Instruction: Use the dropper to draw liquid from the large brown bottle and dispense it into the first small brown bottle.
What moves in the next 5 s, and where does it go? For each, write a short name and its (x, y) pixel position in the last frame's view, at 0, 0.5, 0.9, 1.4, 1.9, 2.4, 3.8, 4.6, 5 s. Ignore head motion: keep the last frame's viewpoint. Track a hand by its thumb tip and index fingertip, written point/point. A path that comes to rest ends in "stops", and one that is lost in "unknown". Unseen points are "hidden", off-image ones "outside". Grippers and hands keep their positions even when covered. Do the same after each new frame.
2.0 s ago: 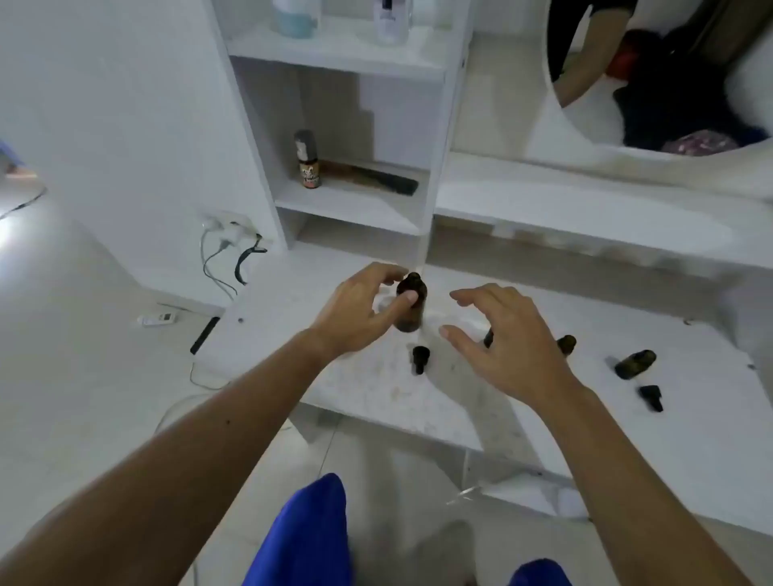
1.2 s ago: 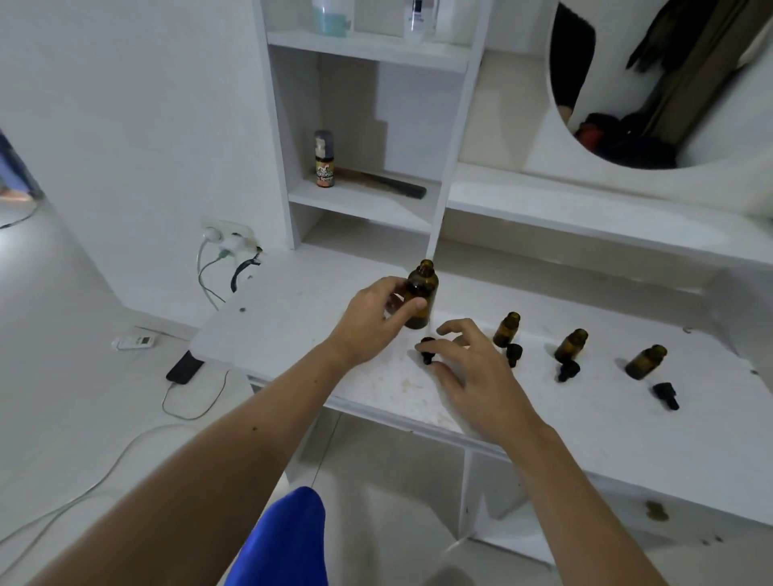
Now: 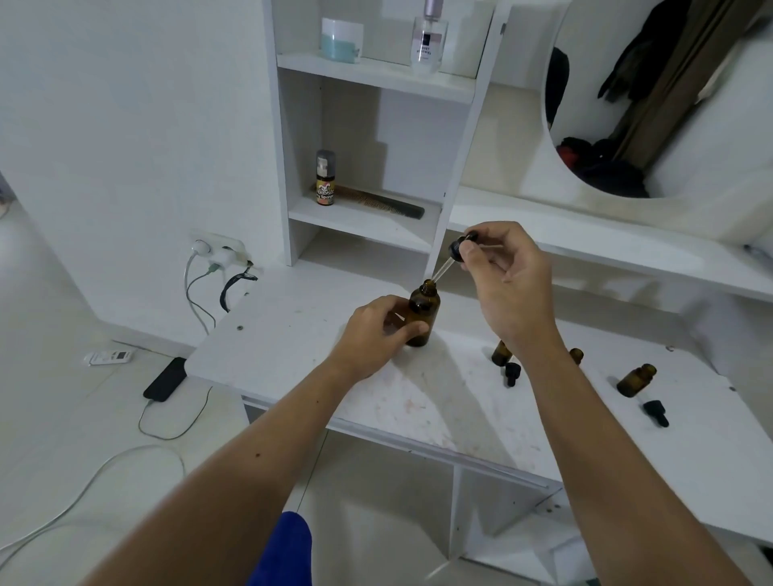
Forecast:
large black dropper cap with glass pipette: (460, 249) (432, 272) (431, 281) (429, 281) (451, 243) (507, 236) (530, 311) (535, 304) (526, 262)
left hand: (424, 324)/(411, 306) (422, 324)/(411, 307) (423, 323)/(412, 308) (424, 323)/(411, 307) (424, 323)/(412, 306) (415, 332)/(389, 312) (504, 355)/(502, 341) (505, 358)/(500, 336) (466, 366)/(451, 337)
right hand: (466, 246)/(467, 238) (431, 262)/(430, 262) (432, 273)/(436, 274) (433, 268)/(429, 265) (458, 234)/(454, 229) (519, 229)/(518, 222) (540, 306)/(539, 302) (544, 298)/(547, 294) (537, 255)/(543, 248)

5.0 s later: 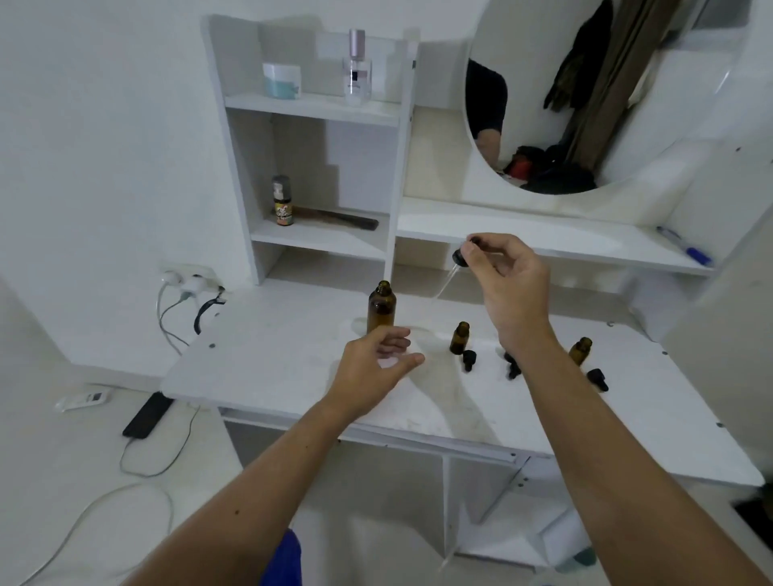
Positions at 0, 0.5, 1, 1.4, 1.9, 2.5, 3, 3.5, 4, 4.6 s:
large black dropper cap with glass pipette: (461, 256) (400, 236) (407, 236) (385, 276) (383, 285) (397, 244) (469, 263) (504, 282) (481, 298) (472, 303)
left hand: (422, 356)/(409, 332) (392, 334)/(364, 301) (383, 332)/(371, 308) (383, 331)/(371, 306) (385, 330)/(372, 307) (389, 328)/(372, 308) (402, 348)/(385, 332) (468, 343)/(452, 319) (462, 340)/(460, 327) (463, 340)/(460, 327)
right hand: (466, 249)/(470, 242) (404, 229)/(406, 223) (413, 228)/(412, 221) (388, 267)/(387, 262) (384, 275)/(383, 272) (401, 236)/(403, 230) (476, 256)/(476, 249) (512, 277)/(511, 270) (488, 294)/(489, 288) (474, 295)/(477, 294)

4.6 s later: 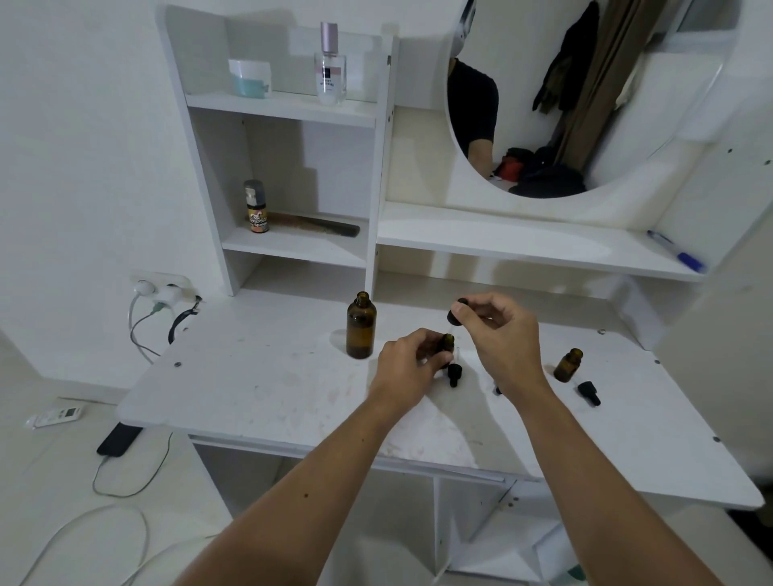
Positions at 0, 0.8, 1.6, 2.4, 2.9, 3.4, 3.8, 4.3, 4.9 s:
large black dropper cap with glass pipette: (455, 315) (452, 285) (381, 255) (363, 295) (362, 296) (375, 261) (434, 252) (490, 291) (466, 311)
left hand: (448, 353)/(445, 339) (429, 362)/(412, 337) (370, 347)/(342, 314) (364, 346)/(349, 319) (365, 345)/(349, 318) (364, 346)/(350, 319) (365, 356)/(340, 338) (446, 359)/(430, 335) (447, 354)/(441, 338)
right hand: (458, 307)/(461, 305) (458, 277)/(462, 269) (388, 249)/(388, 240) (368, 287)/(365, 284) (367, 286)/(364, 282) (381, 253)/(378, 247) (443, 245)/(443, 236) (499, 284)/(498, 275) (474, 304)/(470, 302)

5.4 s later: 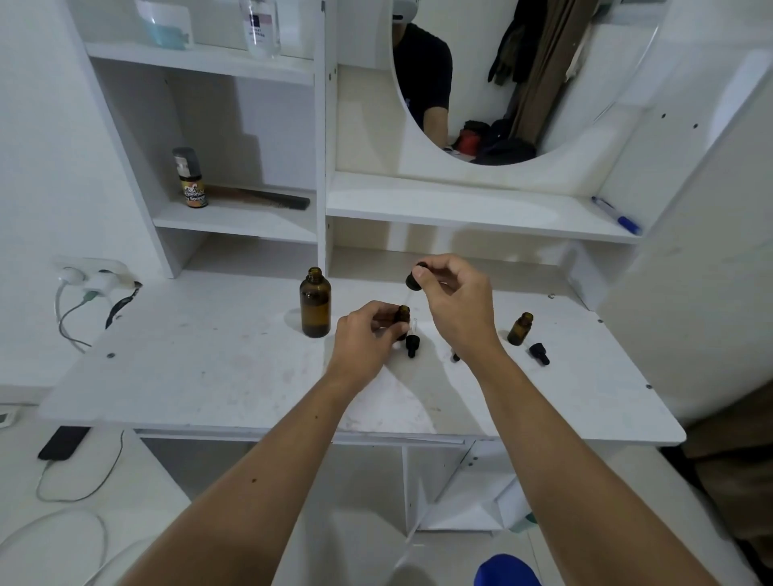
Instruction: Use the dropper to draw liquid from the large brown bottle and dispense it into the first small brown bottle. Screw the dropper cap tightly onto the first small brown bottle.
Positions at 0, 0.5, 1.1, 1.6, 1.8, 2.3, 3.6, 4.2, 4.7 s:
large black dropper cap with glass pipette: (414, 280) (423, 273) (363, 228) (334, 226) (322, 244) (316, 270) stops
small black dropper cap: (412, 344) (412, 344) (412, 344) (412, 344) (412, 344) hidden (415, 342) (430, 316) (410, 299)
left hand: (404, 325)/(399, 311) (405, 325)/(398, 311) (331, 342)/(322, 327) (328, 325)/(300, 297) (322, 324)/(303, 298) (322, 322)/(302, 298) (402, 328)/(400, 310) stops
right hand: (422, 272)/(418, 270) (429, 264)/(431, 260) (371, 224)/(370, 214) (338, 220)/(338, 213) (324, 237)/(325, 230) (318, 265)/(315, 254) (412, 347)/(415, 340) (437, 319)/(435, 311) (413, 297)/(409, 291)

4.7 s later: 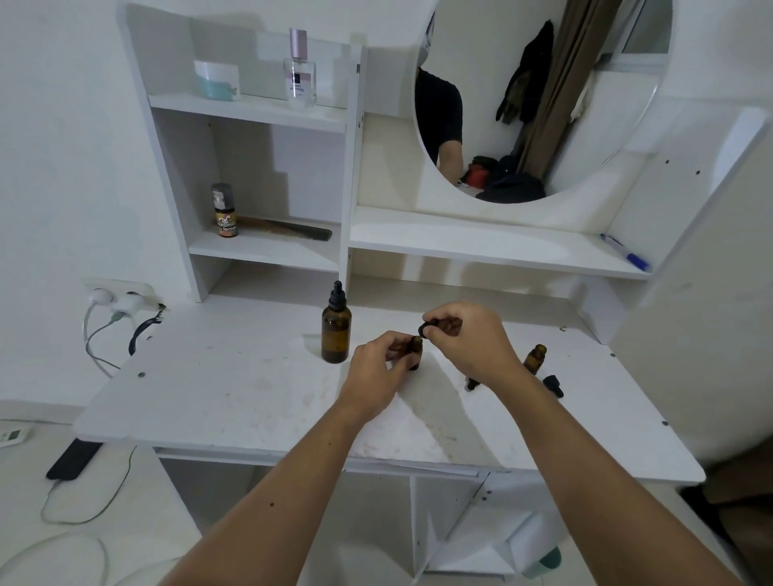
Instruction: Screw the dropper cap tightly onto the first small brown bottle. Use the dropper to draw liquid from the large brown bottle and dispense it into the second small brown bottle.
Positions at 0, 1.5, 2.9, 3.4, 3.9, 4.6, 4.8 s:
left hand: (412, 356)/(415, 343) (414, 354)/(414, 343) (414, 358)/(411, 344) (411, 357)/(412, 345) (408, 369)/(399, 338) (343, 352)/(317, 320) (339, 351)/(325, 325)
right hand: (430, 327)/(426, 320) (421, 340)/(413, 328) (418, 346)/(416, 336) (412, 344)/(417, 337) (418, 326)/(427, 310) (338, 292)/(338, 287) (338, 290)/(338, 291)

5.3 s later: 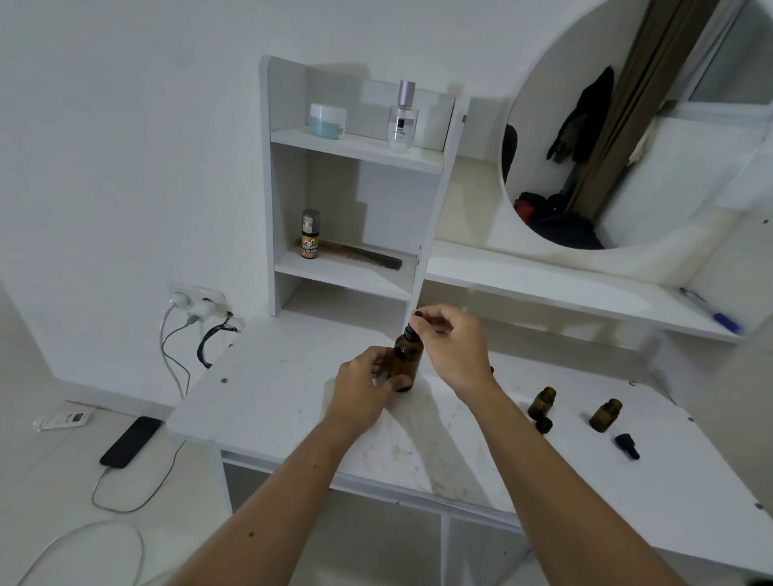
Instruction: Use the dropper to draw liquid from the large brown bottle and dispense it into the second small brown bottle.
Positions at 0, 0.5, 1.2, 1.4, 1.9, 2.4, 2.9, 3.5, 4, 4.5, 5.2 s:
large black dropper cap with glass pipette: (412, 331) (460, 277) (602, 346) (607, 351) (576, 366) (567, 366) (614, 353) (510, 318) (447, 287) (414, 318) (417, 320)
left hand: (406, 379)/(394, 353) (407, 385)/(387, 353) (522, 430)/(503, 400) (540, 412)/(520, 389) (544, 404)/(545, 394) (541, 403)/(543, 397) (544, 407)/(535, 390) (429, 409)/(411, 390) (416, 385)/(394, 353) (409, 380)/(396, 354) (408, 378)/(393, 351)
right hand: (416, 320)/(412, 318) (469, 269)/(465, 262) (620, 341)/(622, 336) (624, 346)/(626, 341) (591, 363)/(589, 362) (580, 361)/(580, 362) (637, 350)/(634, 345) (524, 315)/(527, 308) (455, 282)/(455, 276) (416, 306)/(414, 303) (422, 308)/(420, 302)

